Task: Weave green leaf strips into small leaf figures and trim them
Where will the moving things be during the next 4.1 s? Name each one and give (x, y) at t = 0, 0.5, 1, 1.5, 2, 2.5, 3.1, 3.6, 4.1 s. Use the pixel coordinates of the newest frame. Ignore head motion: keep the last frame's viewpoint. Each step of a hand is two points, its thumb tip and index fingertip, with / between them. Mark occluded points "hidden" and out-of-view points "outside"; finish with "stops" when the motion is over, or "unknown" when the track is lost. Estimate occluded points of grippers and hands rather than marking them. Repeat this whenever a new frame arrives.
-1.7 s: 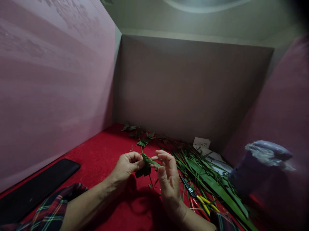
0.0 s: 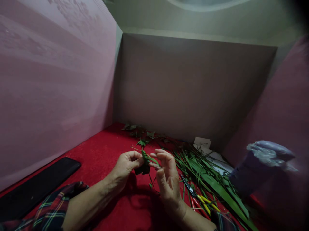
woven green leaf butterfly figure: (145, 162) (145, 163) (145, 163) (144, 162) (144, 162) (141, 160) (140, 166) (142, 167) (138, 161)
left hand: (148, 158)/(144, 162) (149, 159)/(144, 162) (149, 160)/(144, 163) (147, 158)/(142, 161) (144, 156)/(145, 158) (143, 155)/(142, 156) (143, 154)/(140, 158) (143, 165)/(142, 155) (140, 159)/(137, 149)
right hand: (162, 168)/(158, 155) (162, 168)/(158, 155) (163, 165)/(158, 153) (158, 171)/(154, 156) (161, 154)/(156, 163) (145, 166)/(147, 179) (147, 163)/(146, 173) (153, 160)/(151, 166) (160, 165)/(160, 152)

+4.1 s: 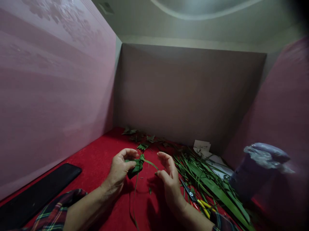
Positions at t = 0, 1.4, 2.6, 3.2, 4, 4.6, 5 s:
woven green leaf butterfly figure: (137, 166) (142, 175) (143, 179) (142, 179) (143, 178) (146, 180) (144, 182)
left hand: (139, 164)/(137, 154) (149, 164)/(146, 163) (144, 159)/(140, 158) (148, 168)/(148, 165) (148, 165)/(149, 168) (150, 166)/(150, 171) (149, 167)/(150, 171)
right hand: (159, 169)/(160, 156) (146, 176)/(142, 171) (147, 178)/(149, 177) (147, 177)/(149, 177) (152, 167)/(151, 171) (153, 165)/(152, 172) (157, 166)/(153, 164)

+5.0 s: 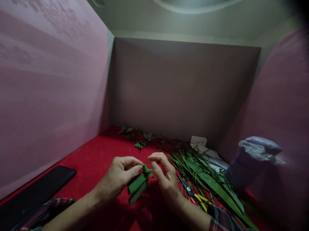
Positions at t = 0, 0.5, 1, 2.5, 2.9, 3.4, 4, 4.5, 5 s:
woven green leaf butterfly figure: (141, 181) (143, 184) (143, 184) (150, 177) (150, 177) (150, 175) (147, 178) (136, 164) (136, 162)
left hand: (146, 166)/(147, 170) (147, 167)/(148, 171) (145, 168)/(147, 171) (141, 161)/(139, 166) (136, 152)/(135, 151) (144, 168)/(144, 164) (147, 168)/(147, 167) (135, 153)/(135, 154) (134, 152)/(133, 151)
right hand: (153, 164)/(150, 163) (150, 167)/(149, 169) (151, 166)/(150, 169) (153, 164)/(152, 167) (153, 163)/(151, 166) (153, 163)/(152, 166) (150, 166)/(148, 168) (143, 171)/(145, 180) (141, 173)/(143, 181)

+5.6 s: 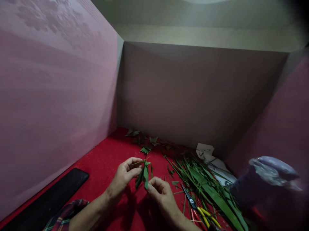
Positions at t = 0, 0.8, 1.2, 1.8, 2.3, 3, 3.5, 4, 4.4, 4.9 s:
woven green leaf butterfly figure: (143, 174) (143, 176) (145, 176) (143, 175) (143, 175) (145, 176) (141, 180) (142, 182) (142, 181) (142, 184)
left hand: (142, 167)/(143, 162) (146, 171)/(146, 167) (146, 172)/(143, 174) (145, 172)/(142, 175) (145, 173)/(141, 176) (145, 172)/(143, 172) (138, 162)/(140, 156) (144, 171)/(145, 170) (143, 169)/(144, 169) (144, 171)/(144, 172)
right hand: (146, 185)/(150, 192) (144, 185)/(148, 193) (144, 187)/(148, 196) (142, 190)/(147, 198) (141, 191)/(146, 200) (146, 181)/(147, 189) (149, 181)/(155, 191) (151, 184)/(154, 191) (152, 183)/(152, 191) (153, 186)/(152, 196)

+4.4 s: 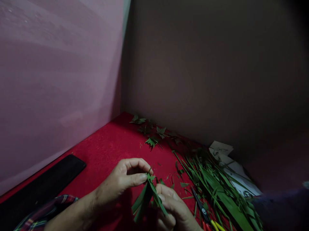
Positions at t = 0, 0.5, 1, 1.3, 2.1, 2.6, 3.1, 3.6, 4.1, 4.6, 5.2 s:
woven green leaf butterfly figure: (148, 191) (148, 196) (149, 190) (149, 188) (153, 185) (158, 183) (157, 179) (156, 175) (158, 179) stops
left hand: (150, 176)/(152, 174) (152, 180)/(152, 180) (151, 174)/(150, 174) (150, 171)/(149, 171) (150, 171)/(150, 168) (140, 153)/(143, 152) (156, 199)/(146, 176) (153, 181)/(150, 193) (151, 184)/(152, 193) (154, 174)/(152, 185) (154, 175)/(155, 180)
right hand: (161, 195)/(160, 204) (162, 202)/(160, 211) (159, 196)/(157, 201) (156, 196)/(157, 201) (156, 194)/(153, 191) (160, 189)/(154, 189) unknown

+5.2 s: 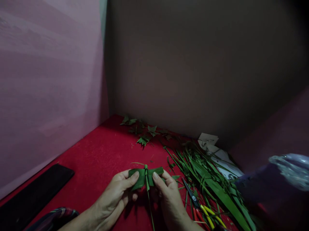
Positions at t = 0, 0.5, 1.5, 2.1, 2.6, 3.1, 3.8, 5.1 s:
woven green leaf butterfly figure: (146, 176) (146, 177) (144, 181) (145, 180) (145, 184) stops
left hand: (143, 172)/(145, 177) (143, 172)/(144, 175) (148, 177)/(145, 179) (143, 173)/(141, 175) (135, 170)/(131, 163) (140, 183)/(147, 185) (142, 183)/(149, 182) (140, 186)/(148, 181)
right hand: (154, 173)/(152, 176) (153, 176)/(151, 177) (147, 181)/(145, 185) (152, 176)/(155, 173) (150, 178)/(153, 184) (153, 180)/(153, 184) (154, 185)/(146, 176) (151, 187)/(145, 178)

